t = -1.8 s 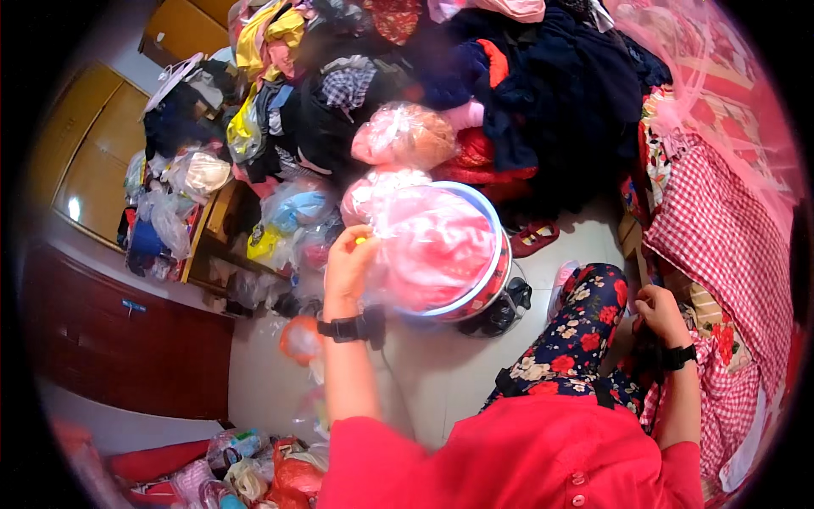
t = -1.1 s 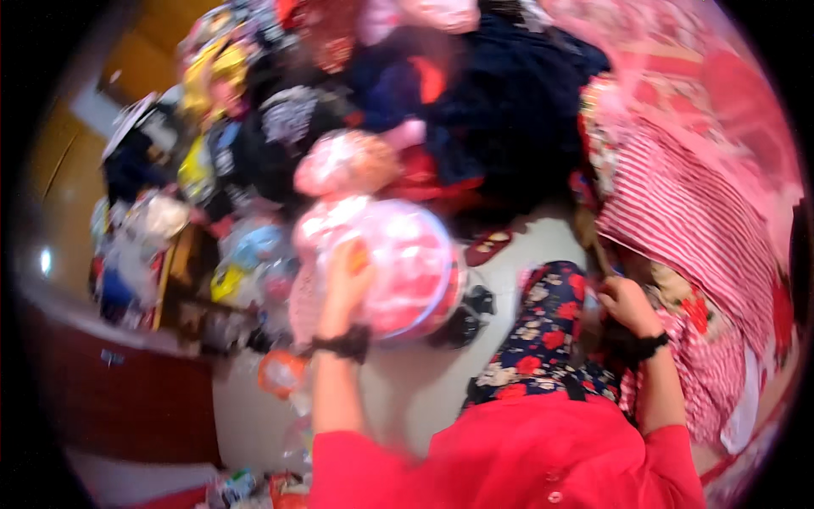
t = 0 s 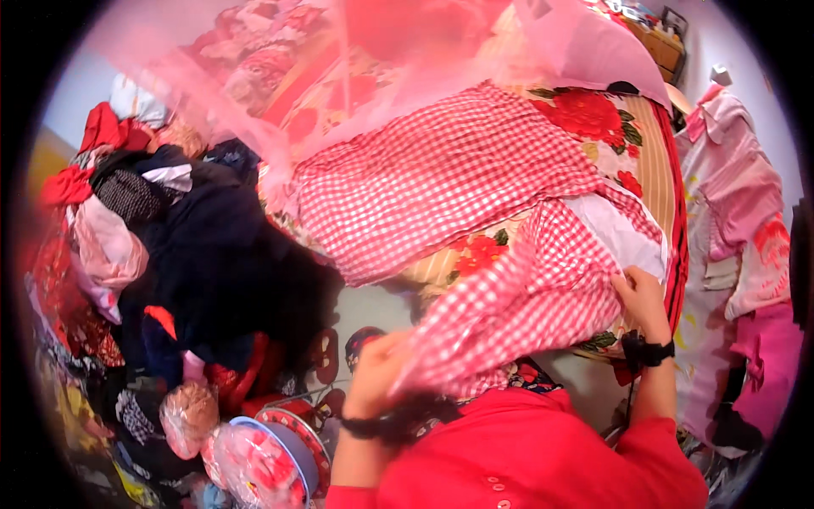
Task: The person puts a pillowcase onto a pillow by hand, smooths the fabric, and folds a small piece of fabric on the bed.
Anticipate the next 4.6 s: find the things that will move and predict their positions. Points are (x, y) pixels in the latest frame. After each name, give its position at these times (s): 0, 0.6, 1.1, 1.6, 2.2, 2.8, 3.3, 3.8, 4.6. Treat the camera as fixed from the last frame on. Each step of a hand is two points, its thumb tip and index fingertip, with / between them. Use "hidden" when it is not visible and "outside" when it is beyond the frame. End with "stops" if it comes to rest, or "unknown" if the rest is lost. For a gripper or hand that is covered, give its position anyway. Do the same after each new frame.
red and white gingham pillowcase: (534, 290) (487, 353) (556, 176) (596, 230) (587, 235) stops
left hand: (413, 346)/(420, 338) (348, 441)/(352, 429) (257, 269)/(266, 249) (495, 330)/(496, 308) (496, 362)/(505, 335) (515, 288)/(513, 255) (511, 295)/(489, 253) stops
right hand: (618, 279)/(629, 273) (537, 232)/(529, 228) unknown

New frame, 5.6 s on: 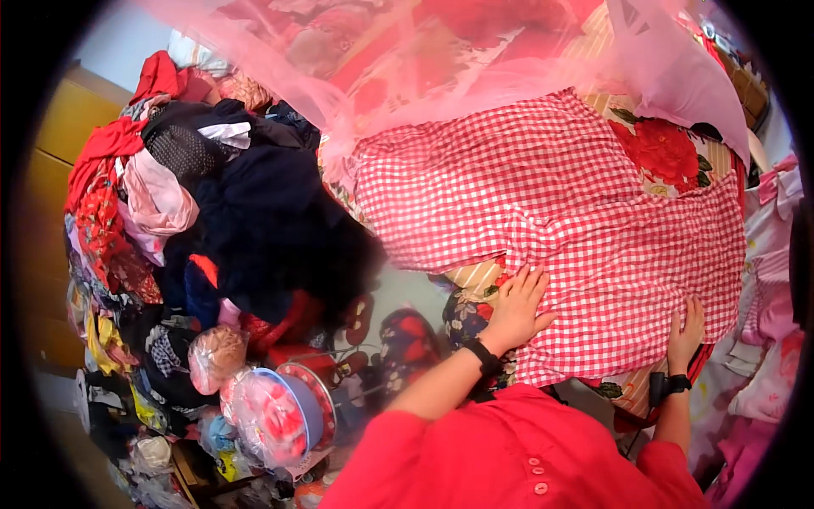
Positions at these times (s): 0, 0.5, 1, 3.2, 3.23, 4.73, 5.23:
red and white gingham pillowcase: (477, 178) (477, 178) (477, 178) (432, 233) (432, 236) (548, 263) (538, 274)
left hand: (553, 312)/(544, 271) (526, 327)/(531, 290) (456, 340)/(459, 321) (280, 328)/(282, 316) (276, 332)/(277, 321) (317, 222)/(324, 210) (465, 307)/(461, 279)
right hand: (679, 310)/(691, 295) (667, 311)/(680, 297) (562, 315)/(574, 290) (509, 274)/(532, 244) (505, 278)/(526, 246) (756, 201)/(757, 180) (663, 324)/(679, 305)

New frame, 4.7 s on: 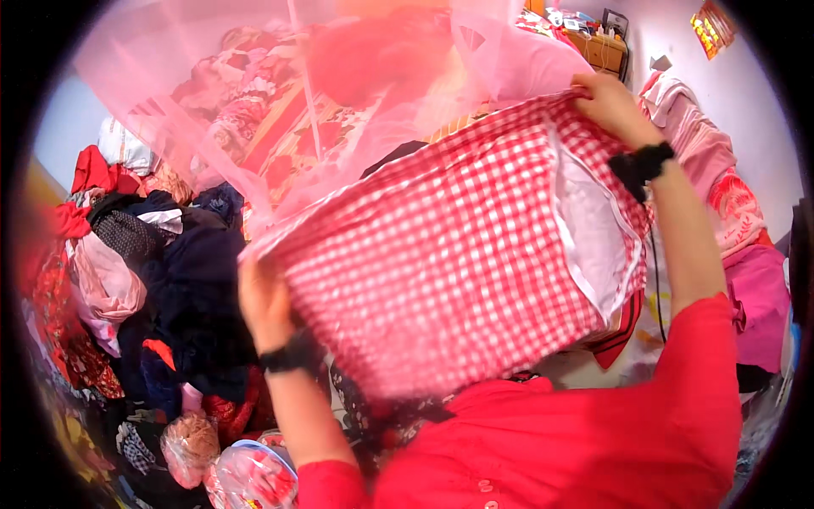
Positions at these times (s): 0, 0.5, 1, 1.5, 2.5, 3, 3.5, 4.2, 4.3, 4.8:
red and white gingham pillowcase: (452, 248) (454, 267) (468, 264) (471, 241) (433, 235) (427, 228) (420, 225) (437, 230) (432, 231) (426, 233)
left hand: (253, 264)/(256, 255) (401, 320)/(388, 298) (372, 336)/(375, 336) (283, 233)/(294, 228) (442, 249)/(432, 241) (397, 217)/(401, 215) (400, 183)/(404, 183) (442, 306)/(443, 321) (465, 313)/(463, 326) (460, 299)/(464, 302)
right hand: (578, 99)/(573, 87) (578, 251)/(583, 230) (605, 265)/(611, 258) (644, 178)/(643, 179) (523, 259)/(521, 244) (503, 262)/(502, 235) (474, 178)/(476, 146) (493, 295)/(495, 284) (487, 293)/(492, 286) (475, 298)/(481, 303)

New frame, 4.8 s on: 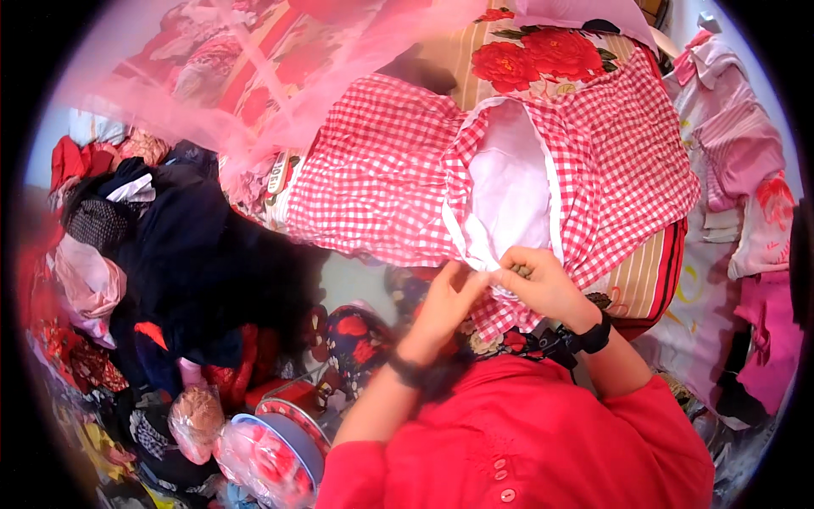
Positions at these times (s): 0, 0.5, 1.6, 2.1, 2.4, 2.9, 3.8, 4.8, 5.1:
red and white gingham pillowcase: (439, 181) (414, 194) (407, 204) (407, 204) (410, 200) (415, 197) (424, 199) (415, 201) (417, 199)
left hand: (479, 268)/(483, 267) (437, 285)/(452, 273) (405, 287)/(425, 295) (439, 301)/(441, 283) (435, 299)/(444, 288) (436, 301)/(443, 297) (413, 301)/(418, 295) (502, 290)/(507, 279) (501, 293)/(503, 285)
right hand: (499, 268)/(504, 274) (490, 272)/(494, 282) (491, 281)/(491, 288) (467, 293)/(466, 280) (464, 298)/(460, 282) (461, 286)/(463, 282) (532, 235)/(531, 240) (518, 278)/(510, 277) (515, 283)/(510, 282)

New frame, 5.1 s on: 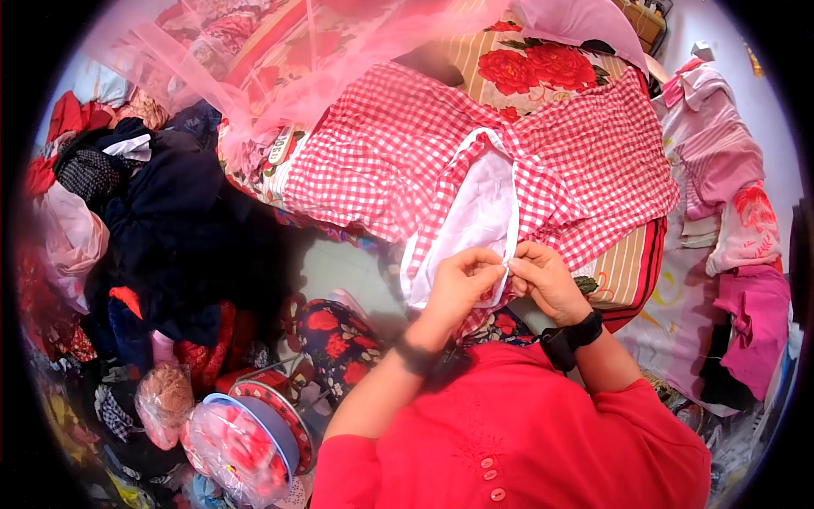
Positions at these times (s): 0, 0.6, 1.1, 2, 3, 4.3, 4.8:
red and white gingham pillowcase: (426, 172) (424, 173) (425, 173) (425, 172) (428, 169) (423, 175) (397, 180)
left hand: (500, 265)/(502, 259) (494, 257)/(498, 256) (499, 258)/(498, 252) (501, 261)/(500, 261) (498, 266)/(500, 266) (412, 275)/(411, 269) (391, 268)/(401, 266)
right hand: (513, 257)/(508, 257) (504, 263)/(500, 265) (503, 264)/(500, 265) (508, 252)/(506, 258) (506, 259)/(503, 258) (545, 208)/(547, 205) (508, 223)/(509, 211)

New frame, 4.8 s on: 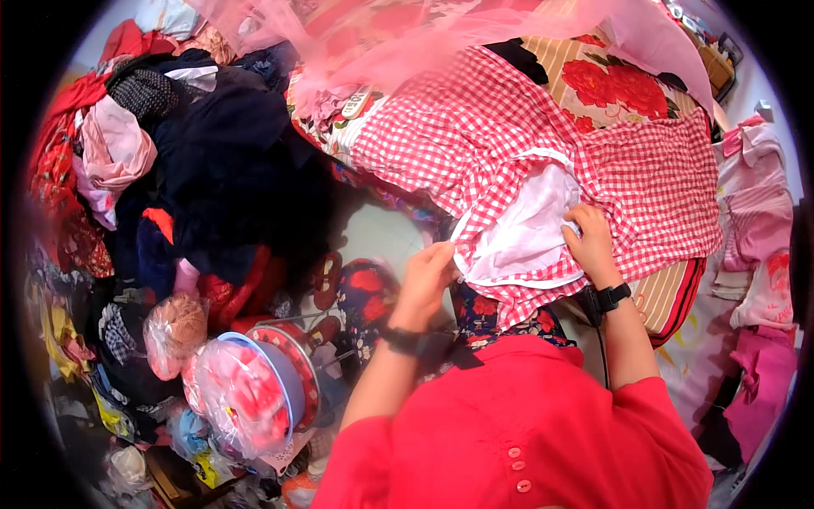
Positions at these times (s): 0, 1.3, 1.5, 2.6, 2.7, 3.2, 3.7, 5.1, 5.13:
red and white gingham pillowcase: (471, 159) (487, 153) (486, 154) (481, 160) (482, 161) (478, 159) (477, 155) (482, 169) (483, 170)
left hand: (449, 242)/(458, 242) (452, 225)/(465, 224) (460, 241)/(471, 236) (459, 267)/(474, 257) (455, 266)/(473, 257) (464, 278)/(478, 263) (462, 287)/(475, 270) (417, 291)/(421, 273) (416, 291)/(419, 274)
right hand: (566, 226)/(568, 215) (574, 223)/(577, 215) (570, 220)/(573, 215) (568, 215)/(572, 213) (570, 216)/(574, 213) (571, 216)/(574, 213) (573, 217)/(576, 214) (582, 209)/(593, 201) (581, 208)/(595, 197)

